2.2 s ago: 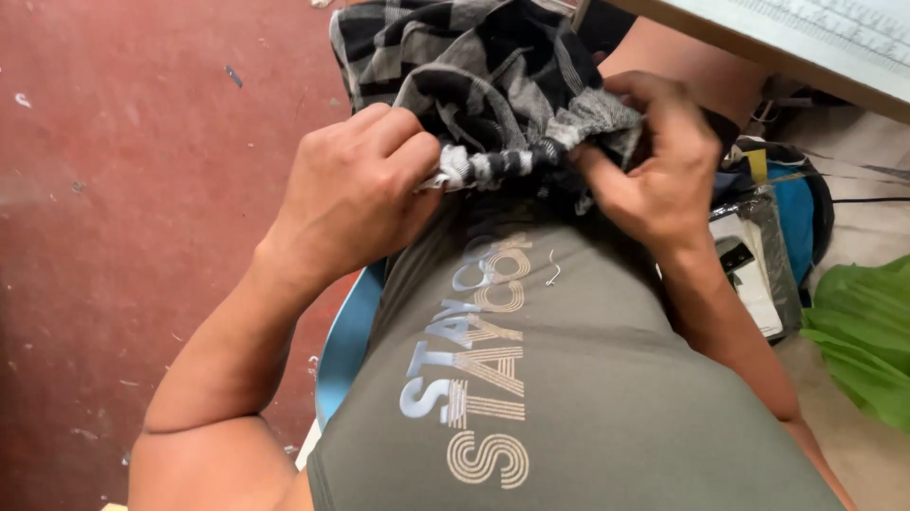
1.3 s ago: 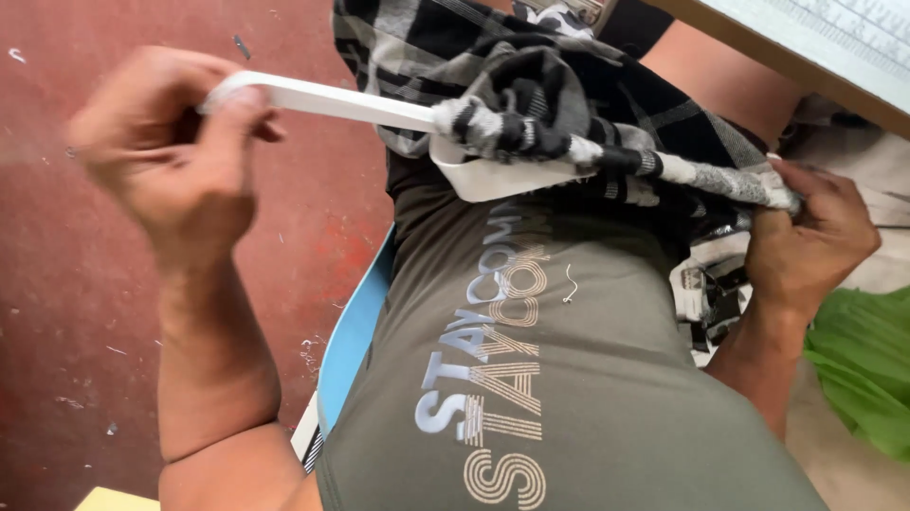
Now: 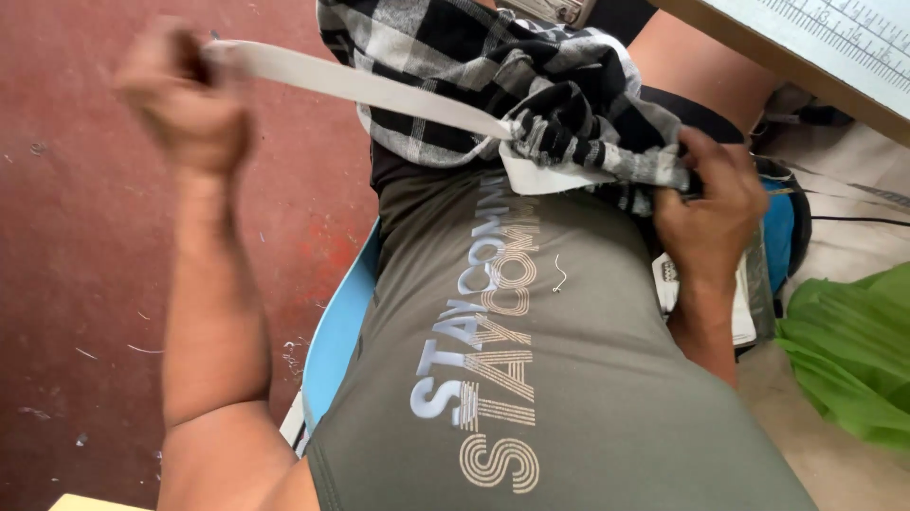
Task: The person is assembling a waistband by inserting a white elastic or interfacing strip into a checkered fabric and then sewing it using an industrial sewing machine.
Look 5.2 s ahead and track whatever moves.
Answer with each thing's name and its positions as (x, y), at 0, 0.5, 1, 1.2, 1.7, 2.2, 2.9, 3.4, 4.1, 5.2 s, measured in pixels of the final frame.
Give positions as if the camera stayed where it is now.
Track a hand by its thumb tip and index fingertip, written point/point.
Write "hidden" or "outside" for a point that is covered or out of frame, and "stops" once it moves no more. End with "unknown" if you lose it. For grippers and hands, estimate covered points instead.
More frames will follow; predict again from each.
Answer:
black and white checkered fabric: (498, 85) (487, 50) (559, 85) (559, 94) (526, 64) (516, 83) (499, 83) (540, 119) (517, 89) (541, 104)
white elastic strip: (391, 97) (545, 178) (504, 188) (503, 212) (565, 196) (556, 190) (534, 188) (474, 173) (547, 214) hidden
left hand: (203, 53)/(195, 73) (524, 148)/(544, 93) (495, 154)/(476, 125) (494, 163)/(470, 140) (564, 170)/(578, 163) (524, 168)/(530, 176) (536, 195)/(572, 147) (511, 167)/(481, 166) (552, 223)/(586, 207) (595, 219)/(568, 204)
right hand: (674, 172)/(682, 129) (603, 153)/(608, 121) (753, 144)/(757, 129) (798, 164)/(805, 146) (620, 197)/(632, 147) (641, 188)/(626, 176) (627, 194)/(618, 186) (709, 204)/(702, 198) (634, 228)/(632, 219) (637, 224)/(642, 221)

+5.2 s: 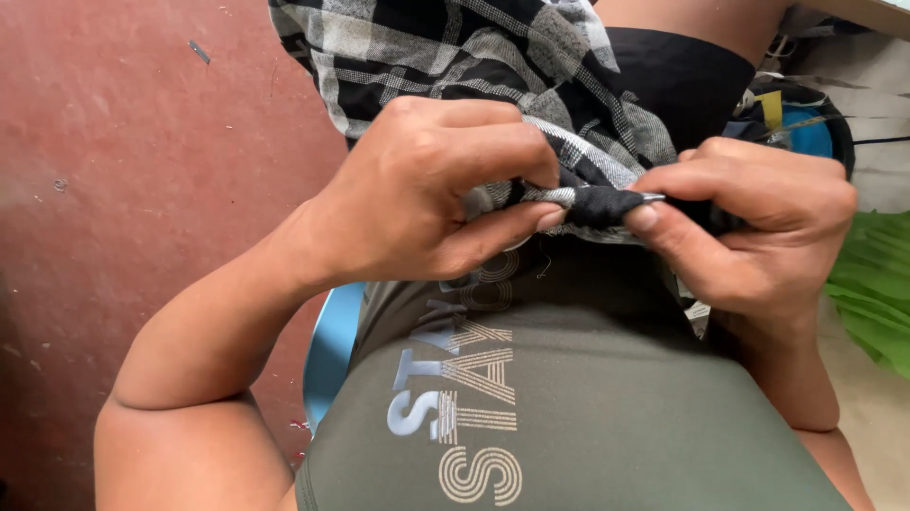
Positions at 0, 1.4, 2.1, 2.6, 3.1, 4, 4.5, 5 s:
black and white checkered fabric: (491, 78) (460, 31) (478, 27) (498, 52) (489, 86) (475, 54) (577, 39) (487, 5)
white elastic strip: hidden hidden (503, 230) (512, 149) (526, 205) (549, 181) (510, 136) (506, 23)
left hand: (562, 203)/(531, 189) (577, 180)/(548, 155) (609, 202)/(585, 159) (524, 158)/(505, 109) (515, 206)/(495, 204) (570, 199)/(591, 119) (431, 57)/(439, 86) (702, 196)/(646, 30)
right hand: (620, 197)/(627, 192) (619, 174)/(627, 153) (634, 152)/(638, 146) (645, 142)/(645, 134) (627, 185)/(629, 180) (610, 164)/(628, 162) outside outside

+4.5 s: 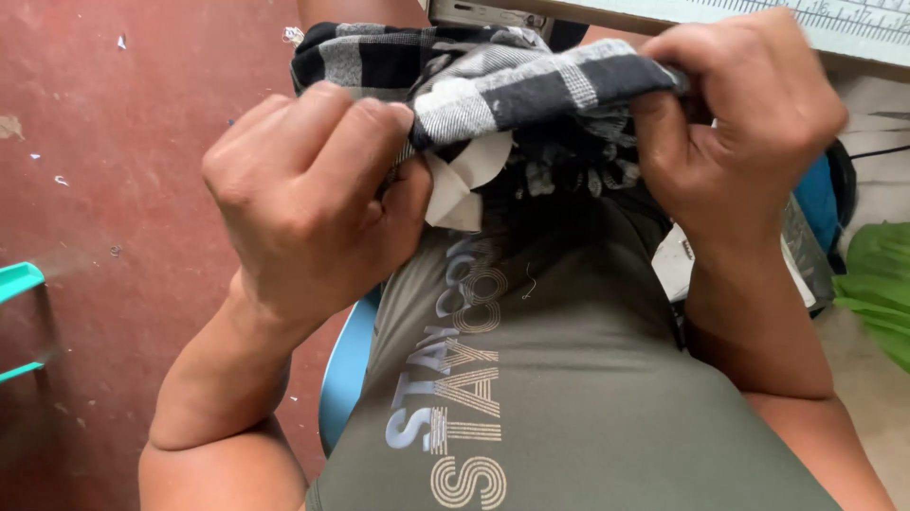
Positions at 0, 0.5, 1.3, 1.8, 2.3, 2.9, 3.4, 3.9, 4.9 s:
black and white checkered fabric: (505, 99) (424, 84) (424, 274) (471, 235) (501, 239) (508, 237) (402, 99) (424, 104) (411, 104)
white elastic strip: (462, 177) (445, 94) (417, 126) (506, 102) (524, 123) (500, 124) (493, 135) (460, 164) (516, 119)
left hand: (387, 124)/(395, 144) (617, 213)/(538, 91) (366, 343)/(258, 286) (446, 233)/(296, 176) (526, 266)/(516, 205) (446, 243)/(401, 225) (520, 288)/(460, 274) (474, 249)/(473, 262) (555, 292)/(522, 249)
right hand: (653, 51)/(640, 55) outside (616, 236)/(641, 201) (741, 272)/(725, 241) (575, 285)/(611, 257) (682, 297)/(690, 271) (534, 325)/(558, 304) (528, 360)/(547, 249) (587, 278)/(591, 259)

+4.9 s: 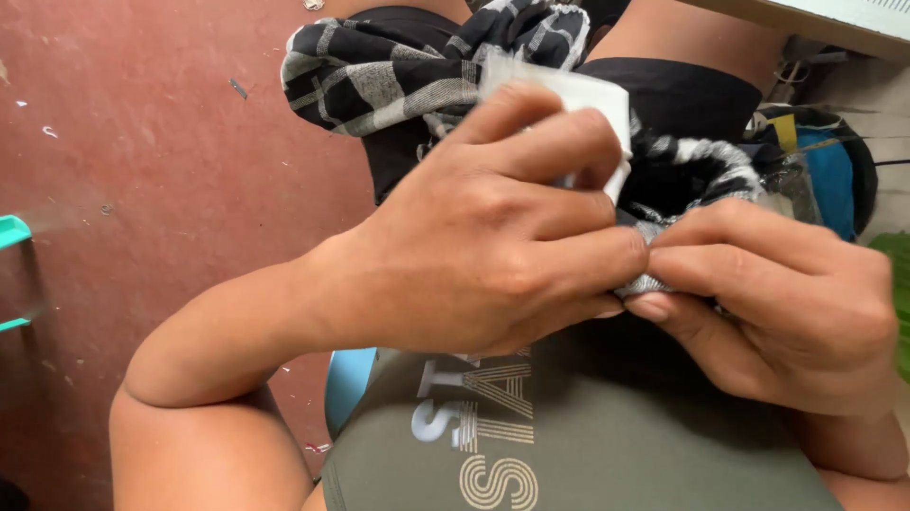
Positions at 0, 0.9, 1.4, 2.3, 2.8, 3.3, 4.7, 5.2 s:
black and white checkered fabric: (469, 85) (496, 95) (478, 121) (504, 119) (541, 118) (553, 105) (535, 106) (524, 108)
white elastic strip: (586, 111) (542, 154) (595, 150) (639, 106) (728, 30) (718, 128) (682, 197) (637, 203)
left hand: (637, 313)/(584, 256) (511, 243)/(535, 240) (476, 232)/(486, 225) (512, 214)/(557, 138) (558, 188)/(532, 127) (528, 126)/(524, 114) (533, 199)/(528, 190) (541, 195)/(451, 194)
right hand: (639, 287)/(642, 267) (581, 267)/(602, 195) (635, 192)/(656, 86) (625, 175)/(663, 75) (708, 87)/(753, 96) (757, 69)/(780, 15) (632, 205)/(667, 176) (684, 175)/(679, 210)

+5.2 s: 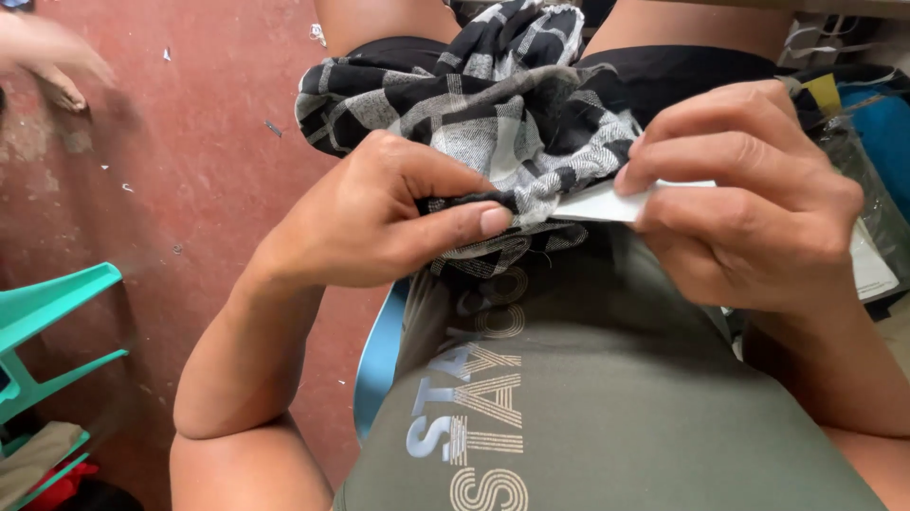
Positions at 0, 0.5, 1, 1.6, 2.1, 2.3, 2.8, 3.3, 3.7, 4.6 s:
black and white checkered fabric: (476, 128) (486, 114) (486, 113) (473, 100) (440, 88) (434, 91) (440, 91) (365, 111) (358, 115) (458, 151)
white elastic strip: (604, 206) (538, 277) (624, 210) (533, 242) (502, 262) (567, 218) (559, 189) (591, 135) (589, 141) (626, 174)
left hand: (505, 209)/(419, 218) (484, 203)/(491, 205) (464, 204)/(451, 198) (499, 162)/(490, 198) (534, 154)/(508, 188) (529, 149)/(501, 186) (514, 135)/(496, 181) (538, 118)/(498, 175) (542, 125)/(471, 193) (543, 120)/(457, 172)
right hand: (647, 173)/(649, 209) (591, 308)/(572, 308) (716, 152)/(733, 169) (620, 321)/(631, 353) (512, 219)/(579, 172) (604, 171)/(593, 141) (615, 143)/(608, 150) (565, 165)/(601, 124) (539, 177)/(588, 168) (681, 194)/(650, 168)

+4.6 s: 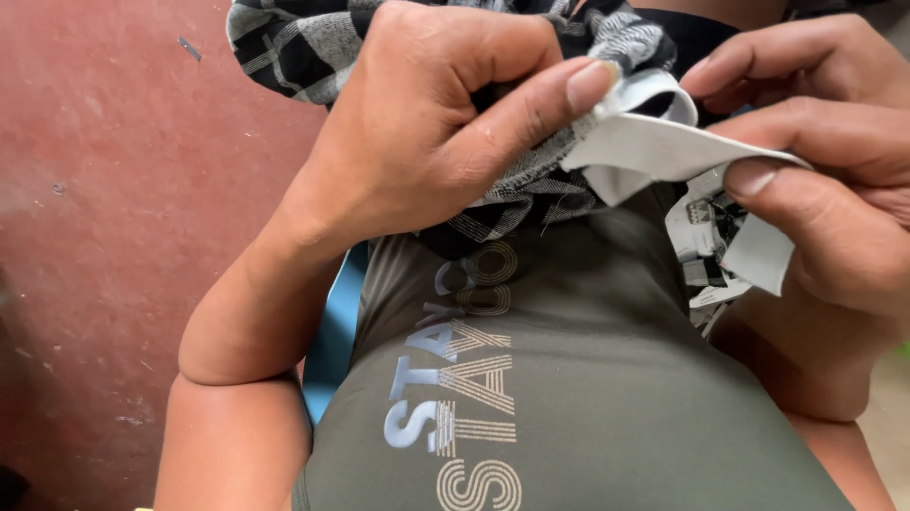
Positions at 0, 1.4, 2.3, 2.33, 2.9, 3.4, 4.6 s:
black and white checkered fabric: (491, 99) (455, 64) (378, 28) (382, 31) outside outside (388, 14)
white elastic strip: (661, 149) hidden hidden hidden (617, 173) (621, 159) (617, 141)
left hand: (606, 70)/(485, 126) (463, 126)/(430, 145) (561, 134)/(693, 59) (577, 146)/(709, 66) (578, 144)/(573, 139) (624, 148)/(556, 125) (586, 147)/(549, 142)

